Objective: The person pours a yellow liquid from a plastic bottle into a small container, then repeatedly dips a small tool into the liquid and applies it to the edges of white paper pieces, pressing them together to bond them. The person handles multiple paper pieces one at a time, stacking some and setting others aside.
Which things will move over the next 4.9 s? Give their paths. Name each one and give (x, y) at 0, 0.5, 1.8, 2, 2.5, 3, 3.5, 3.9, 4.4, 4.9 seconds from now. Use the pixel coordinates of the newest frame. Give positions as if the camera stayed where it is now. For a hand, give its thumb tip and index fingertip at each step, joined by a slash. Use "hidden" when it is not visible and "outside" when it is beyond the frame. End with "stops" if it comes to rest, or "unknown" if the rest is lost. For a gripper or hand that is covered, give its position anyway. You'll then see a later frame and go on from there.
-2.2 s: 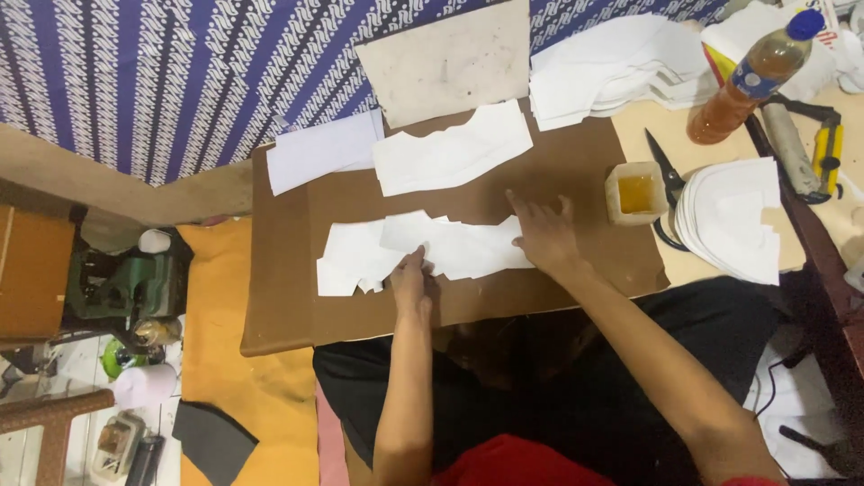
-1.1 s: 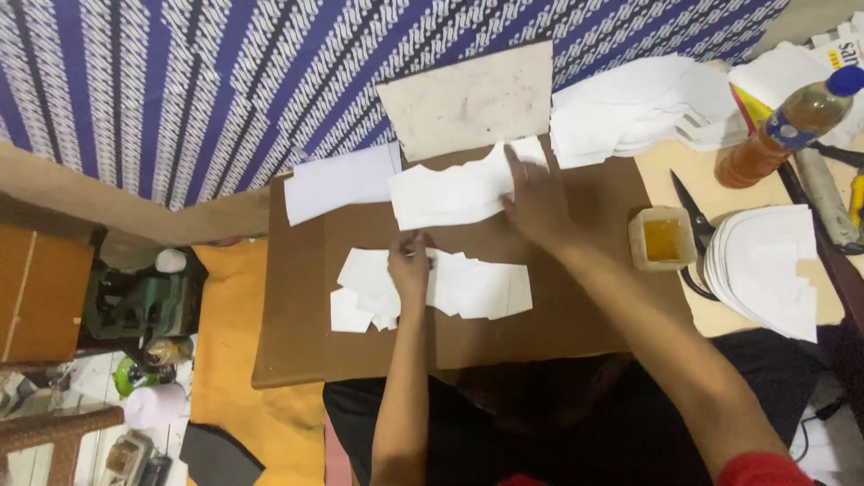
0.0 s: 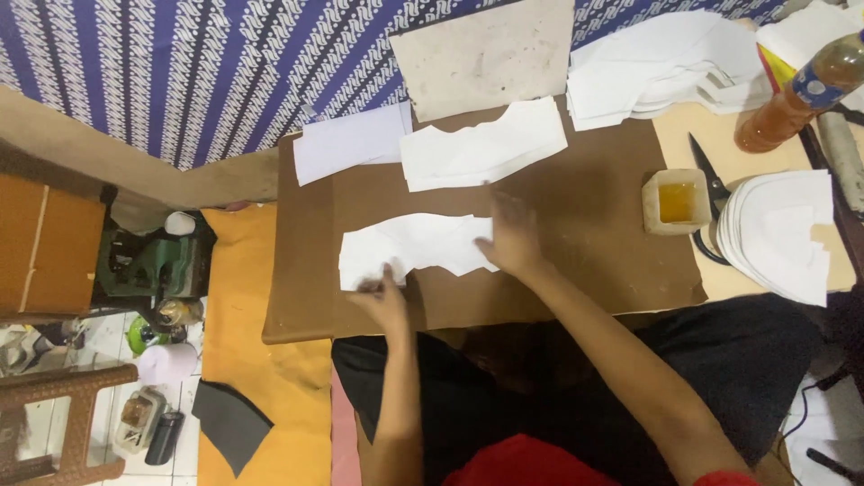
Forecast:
pile of long white paper cutouts: (421, 246) (421, 242) (479, 246) (484, 246) (445, 234) (454, 237) stops
semicircular white notched paper piece: (786, 232) (786, 232) (786, 232) (786, 232) (793, 216) (785, 216) (784, 217) (712, 216) (549, 274) (550, 284)
left hand: (389, 265)/(365, 279) (432, 239)/(437, 255) (415, 258)/(400, 264) (440, 241)/(402, 248) (380, 248)/(355, 248) (380, 262)/(337, 268) (514, 260)/(519, 248) (632, 313)/(631, 291) (541, 254)/(542, 230) (559, 267)/(555, 242)
right hand: (473, 239)/(488, 190) (453, 243)/(457, 201) (539, 230)/(583, 185) (532, 226)/(568, 196) (740, 237)/(844, 204) (722, 253)/(794, 199) (762, 247)/(817, 208) (731, 264)/(858, 260) (668, 275)/(722, 249) (659, 210)/(681, 204)

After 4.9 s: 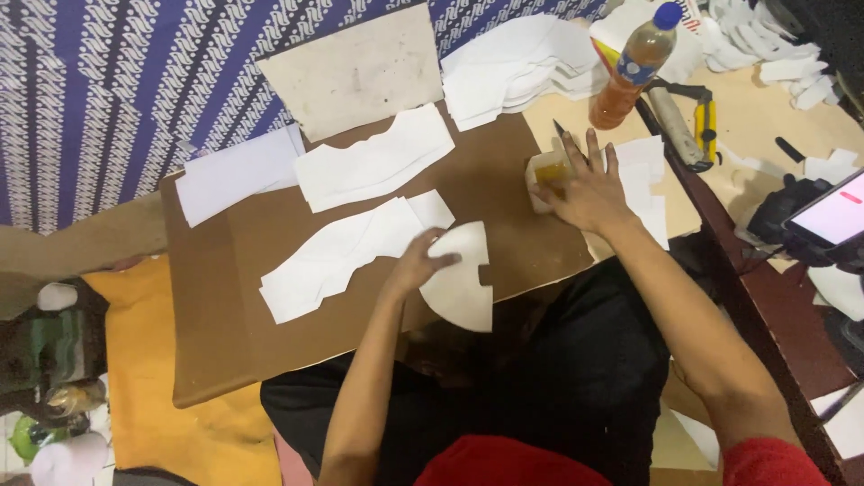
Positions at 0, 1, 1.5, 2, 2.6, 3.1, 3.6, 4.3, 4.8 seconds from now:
left hand: (459, 258)/(453, 236) (451, 256)/(462, 240) (451, 257)/(462, 240) (451, 257)/(462, 240) (452, 258)/(462, 240) (451, 257)/(462, 239) (451, 257)/(462, 239) (455, 264)/(432, 220) (446, 297)/(408, 270)
right hand: (533, 191)/(552, 183) (506, 244)/(508, 237) (494, 242)/(479, 230) (492, 244)/(479, 232) (495, 264)/(485, 253) (492, 269)/(485, 253) (489, 246)/(482, 228) (512, 246)/(520, 232) (540, 191)/(559, 185)

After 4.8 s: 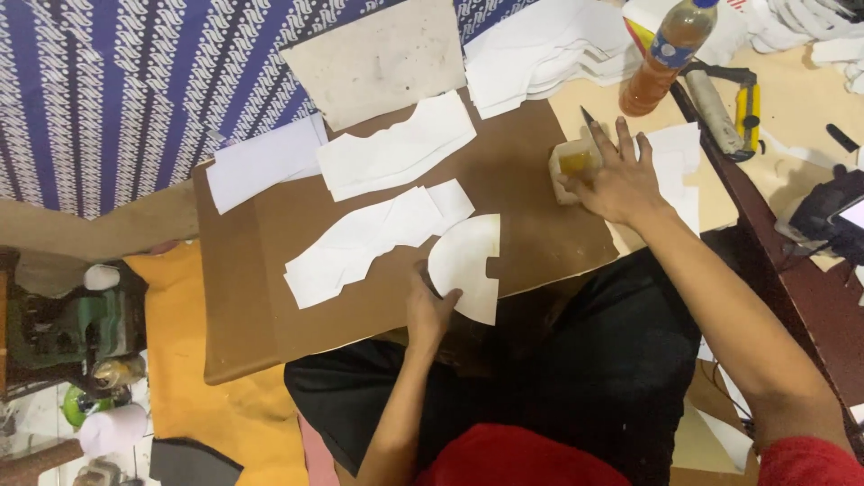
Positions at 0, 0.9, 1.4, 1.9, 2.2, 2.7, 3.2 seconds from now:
semicircular white notched paper piece: (466, 267) (455, 218) stops
left hand: (460, 288)/(423, 261) (470, 242)/(405, 215) (470, 251)/(464, 235) (471, 252)/(464, 237) (471, 251)/(465, 237) (473, 251)/(467, 238) (472, 250)/(462, 233)
right hand: (560, 182)/(581, 176) (586, 214)/(599, 217) (505, 242)/(487, 229) (506, 253)/(491, 246) (509, 272)/(497, 264) (504, 254)/(494, 236) (512, 280)/(496, 264)

